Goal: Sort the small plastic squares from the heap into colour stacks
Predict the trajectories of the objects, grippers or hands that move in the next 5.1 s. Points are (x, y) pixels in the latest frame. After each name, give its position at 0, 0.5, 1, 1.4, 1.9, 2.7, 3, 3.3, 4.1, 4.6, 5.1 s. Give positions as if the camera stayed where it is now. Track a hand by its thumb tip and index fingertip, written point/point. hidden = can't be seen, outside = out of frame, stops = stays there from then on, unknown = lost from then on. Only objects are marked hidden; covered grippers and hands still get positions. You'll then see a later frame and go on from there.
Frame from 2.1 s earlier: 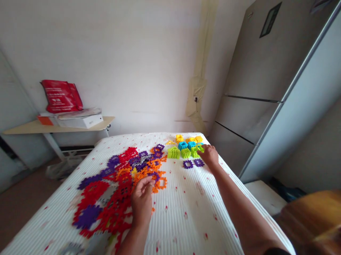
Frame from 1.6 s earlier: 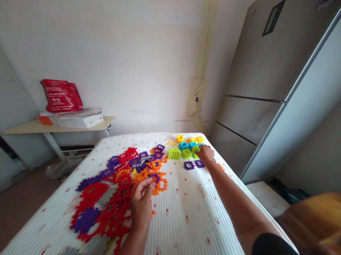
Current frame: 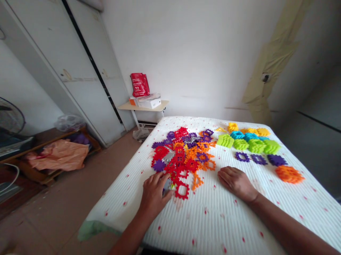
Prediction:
lime green window square: (172, 186) (172, 186) (172, 186) hidden hidden (203, 161) (218, 162) (219, 162) (243, 140) (241, 140) hidden
left hand: (168, 191)/(170, 176) (162, 183)/(170, 174) (171, 187)/(172, 182) (170, 183)/(171, 185) (170, 174)/(173, 173) (193, 153)/(192, 157) (207, 154)/(206, 161) (207, 156)/(206, 162) (202, 156)/(201, 158) (202, 157)/(202, 158) (150, 152)/(149, 150)
right hand: (220, 176)/(220, 178) (220, 176)/(220, 179) (220, 175)/(221, 180) (220, 175)/(221, 180) (220, 175)/(221, 180) (215, 171)/(214, 164) (209, 170)/(213, 159) (213, 171)/(215, 160) (241, 145)/(244, 142) (241, 143)/(242, 142) (220, 169)/(216, 165)

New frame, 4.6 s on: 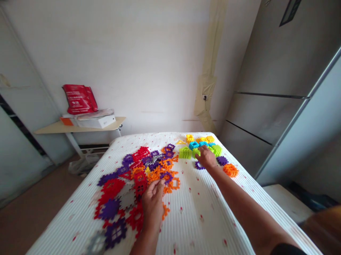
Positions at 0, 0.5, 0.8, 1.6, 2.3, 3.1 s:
left hand: (164, 181)/(164, 181) (90, 197)/(89, 195) (96, 190)/(91, 186) (116, 177)/(118, 171) (119, 161)/(121, 156) (125, 161)/(127, 162)
right hand: (197, 154)/(198, 152) (184, 186)/(180, 183) (172, 173)/(173, 165) (154, 172)/(156, 162) (157, 155)/(162, 150) (148, 174)/(145, 171)

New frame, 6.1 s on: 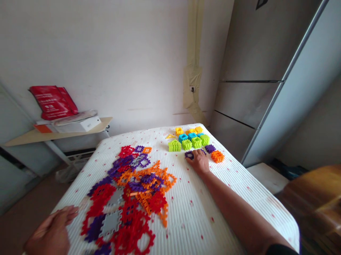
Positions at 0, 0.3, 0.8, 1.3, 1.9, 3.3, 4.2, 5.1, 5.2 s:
purple square frame piece: hidden hidden (157, 185) (157, 184) (158, 184) (183, 155) (190, 154) stops
right hand: (188, 158)/(193, 155) (183, 160)/(183, 158) (156, 192)/(161, 181) (154, 189)/(161, 180) (157, 187)/(163, 179) (183, 161)/(185, 154) (189, 157)/(193, 154) (178, 162)/(174, 162) (169, 169)/(165, 169)

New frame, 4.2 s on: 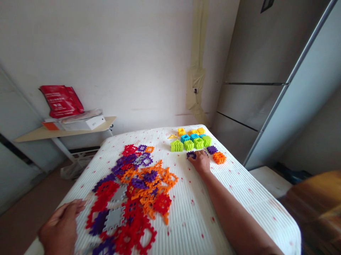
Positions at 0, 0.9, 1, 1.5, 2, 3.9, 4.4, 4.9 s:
purple window square: hidden hidden (150, 176) (150, 174) (152, 174) (203, 151) stops
right hand: (191, 157)/(194, 155) (179, 162)/(176, 162) (171, 168)/(167, 168) (148, 179)/(154, 173) (152, 177)/(156, 172) (204, 154)/(205, 152) stops

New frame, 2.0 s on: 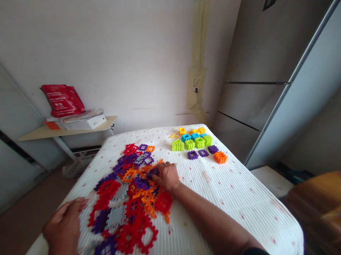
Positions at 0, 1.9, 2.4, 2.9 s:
purple window square: (153, 173) (204, 151) stops
right hand: (153, 176)/(157, 172) (205, 154)/(206, 152) stops

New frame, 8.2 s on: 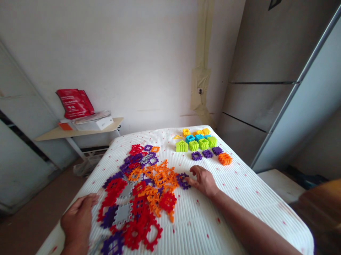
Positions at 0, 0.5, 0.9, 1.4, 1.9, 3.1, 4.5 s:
purple square frame piece: (183, 178) (182, 178) (181, 176) (181, 173) (181, 171) (199, 169) (196, 154)
right hand: (187, 177)/(190, 174) (182, 184)/(186, 178) (179, 181)/(185, 177) (187, 178)/(186, 179) (184, 177)/(184, 176) (202, 173)/(202, 169) (193, 164)/(194, 162)

